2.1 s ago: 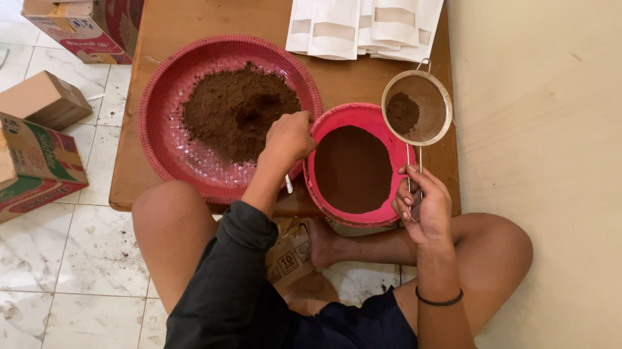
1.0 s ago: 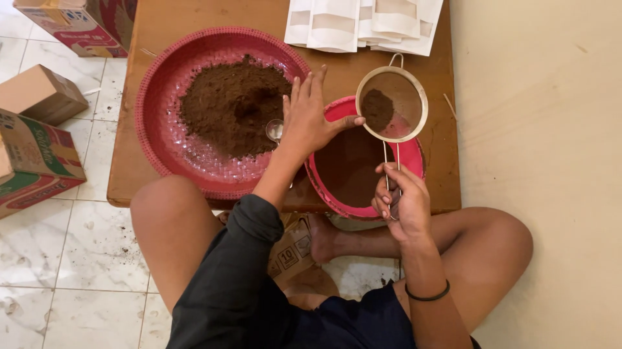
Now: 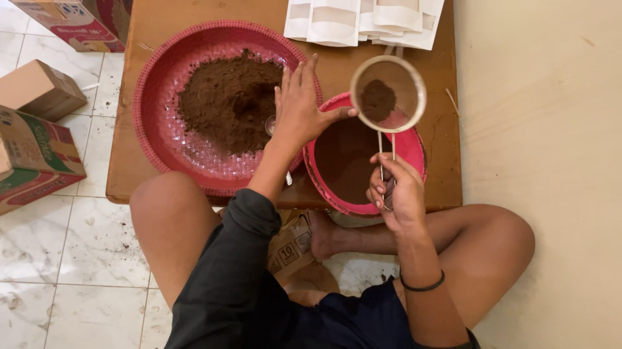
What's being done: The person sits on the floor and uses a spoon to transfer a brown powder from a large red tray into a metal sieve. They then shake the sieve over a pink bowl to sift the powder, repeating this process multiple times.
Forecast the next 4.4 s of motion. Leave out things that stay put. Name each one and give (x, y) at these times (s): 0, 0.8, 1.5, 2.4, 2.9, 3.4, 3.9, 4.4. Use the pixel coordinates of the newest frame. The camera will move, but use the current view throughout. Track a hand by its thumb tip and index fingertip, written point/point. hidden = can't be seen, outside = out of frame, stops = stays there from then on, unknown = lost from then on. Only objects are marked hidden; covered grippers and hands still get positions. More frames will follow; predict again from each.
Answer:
metal sieve: (388, 94) (414, 100) (425, 98) (415, 98) (390, 99) (391, 99) (411, 104) (421, 104)
left hand: (358, 115)/(313, 57) (358, 118)/(327, 59) (317, 128)/(308, 105) (361, 114)/(322, 62) (364, 118)/(324, 61) (355, 117)/(313, 56) (377, 124)/(338, 60) (377, 123)/(341, 62)
right hand: (386, 158)/(375, 160) (403, 165)/(392, 165) (414, 161)/(404, 161) (402, 163)/(392, 163) (389, 161)/(377, 164) (388, 162)/(377, 163) (396, 169)/(385, 169) (401, 165)/(391, 166)

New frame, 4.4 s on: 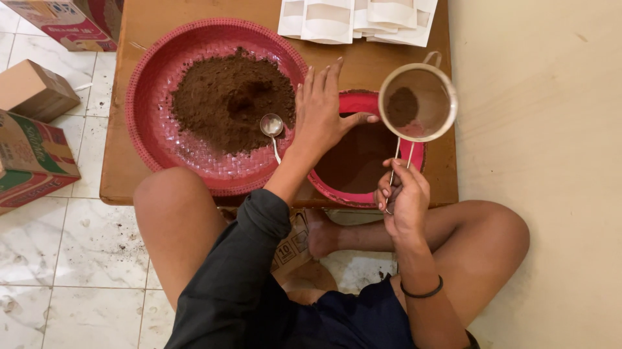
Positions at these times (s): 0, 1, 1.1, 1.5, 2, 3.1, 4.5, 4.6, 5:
metal sieve: (418, 102) (429, 100) (430, 99) (402, 100) (396, 92) (438, 96) (402, 90) (402, 88) (389, 82)
left hand: (374, 121)/(339, 60) (310, 136)/(303, 128) (318, 141)/(303, 123) (369, 123)/(329, 59) (367, 115)/(322, 53) (337, 104)/(339, 88) (369, 105)/(323, 43) (367, 104)/(322, 44) (356, 103)/(307, 41)
right hand: (398, 163)/(389, 163) (413, 160)/(404, 159) (414, 159)/(404, 158) (391, 162)/(381, 163) (387, 154)/(376, 155) (419, 158)/(410, 157) (390, 153)/(379, 154) (390, 152)/(379, 153) (380, 148)/(368, 148)

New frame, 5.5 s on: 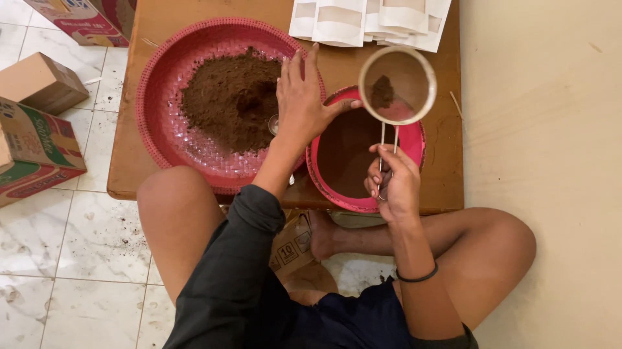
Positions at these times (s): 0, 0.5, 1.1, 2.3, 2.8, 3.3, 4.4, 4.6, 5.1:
metal sieve: (398, 85) (397, 87) (417, 99) (436, 103) (436, 104) (422, 98) (414, 94) (424, 102) (442, 103)
left hand: (363, 105)/(315, 46) (367, 107)/(322, 49) (381, 115)/(342, 52) (324, 113)/(315, 66) (316, 126)/(315, 80) (381, 116)/(345, 50) (383, 111)/(347, 45) (390, 116)/(355, 48) (389, 118)/(362, 54)
right hand: (384, 149)/(373, 148) (389, 152)/(377, 151) (400, 162)/(389, 162) (420, 162)/(408, 162) (419, 163)/(408, 163) (407, 162)/(395, 163) (404, 159)/(391, 159) (409, 168)/(398, 168) (430, 171)/(417, 171)

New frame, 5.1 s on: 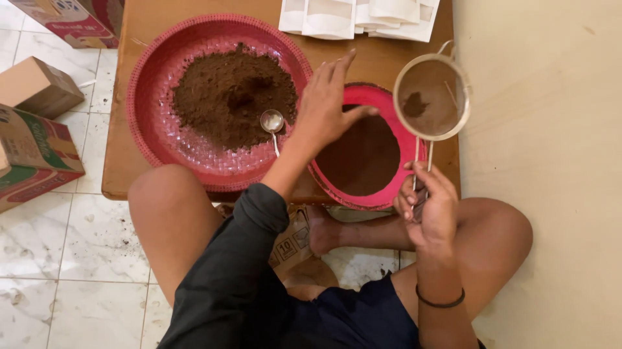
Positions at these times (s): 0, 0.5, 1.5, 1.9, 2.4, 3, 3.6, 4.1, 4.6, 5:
metal sieve: (431, 97) (446, 98) (408, 98) (408, 96) (416, 91) (301, 80) (213, 97) (216, 94) (209, 104) (210, 110)
left hand: (381, 114)/(351, 50) (313, 117)/(314, 91) (378, 116)/(337, 49) (379, 116)/(337, 52) (374, 110)/(332, 50) (239, 46)/(181, 1) (104, 81)/(109, 67) (100, 70)/(114, 66) (113, 62)/(130, 57) (114, 74)/(139, 63)
right hand: (421, 166)/(408, 166) (432, 164)/(420, 163) (396, 161)/(384, 162) (396, 160)/(384, 160) (399, 153)/(388, 154) (319, 158)/(309, 163) (255, 176)/(248, 172) (250, 172)/(245, 164) (242, 174)/(245, 168) (237, 183)/(245, 176)

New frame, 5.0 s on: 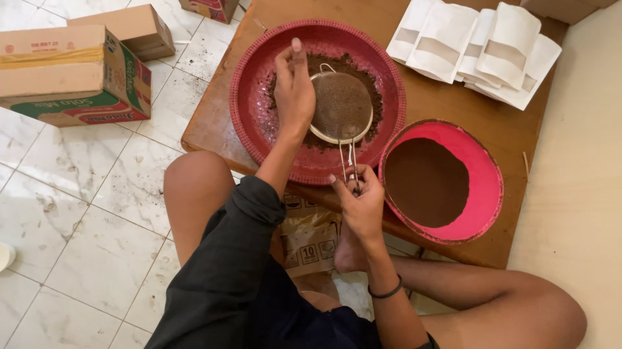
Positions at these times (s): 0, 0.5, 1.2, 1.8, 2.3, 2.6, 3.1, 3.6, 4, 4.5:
metal sieve: (340, 108) (344, 109) (338, 115) (343, 115) (372, 109) (381, 109) (304, 39) (311, 42) (310, 54) (306, 40)
metal spoon: (352, 150) (352, 150) (352, 150) (352, 150) (352, 150) (352, 150) (352, 150) (352, 150) (354, 155) (364, 143)
left hand: (296, 51)/(297, 48) (289, 52)/(296, 48) (287, 53)/(295, 50) (308, 47)/(296, 48) (352, 152)/(332, 162) (375, 175)/(357, 176) (331, 80)/(328, 82) (296, 78)/(294, 74) (285, 102)/(284, 88) (284, 85)/(275, 79)
right hand: (333, 180)/(343, 175) (337, 186)/(341, 170) (328, 189)/(328, 182) (324, 189)/(326, 180) (346, 192)/(333, 176) (345, 192)/(337, 187) (330, 187)/(329, 178) (334, 199)/(349, 179) (342, 195)/(346, 184) (360, 154)/(362, 145)

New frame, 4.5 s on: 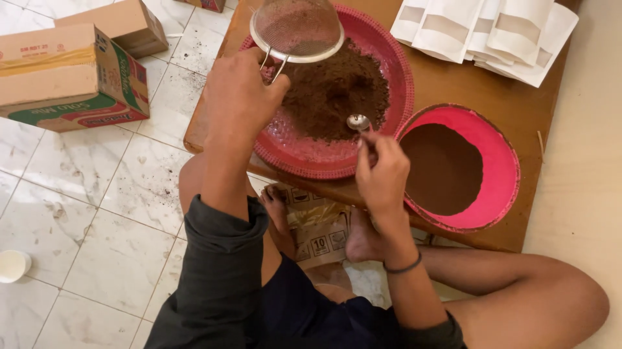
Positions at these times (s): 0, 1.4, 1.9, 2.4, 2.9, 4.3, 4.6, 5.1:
metal sieve: (296, 28) (299, 33) (282, 48) (281, 41) (278, 44) (285, 67) (285, 73) (339, 92)
metal spoon: (365, 132) (354, 109) (356, 112) (356, 113) (356, 112) (355, 109) (359, 106) (365, 105)
left hand: (277, 79)/(268, 73) (280, 82)/(268, 84) (291, 98)/(282, 111) (285, 100)/(267, 111) (282, 104)/(262, 115) (269, 113)/(250, 117) (265, 117)/(248, 118) (314, 124)/(293, 121)
right hand: (363, 146)/(364, 136) (365, 112)/(366, 107) (367, 118)/(368, 112) (370, 120)/(371, 113) (369, 118)/(371, 111) (375, 122)/(377, 114) (380, 119)/(382, 111) (388, 122)/(391, 112)

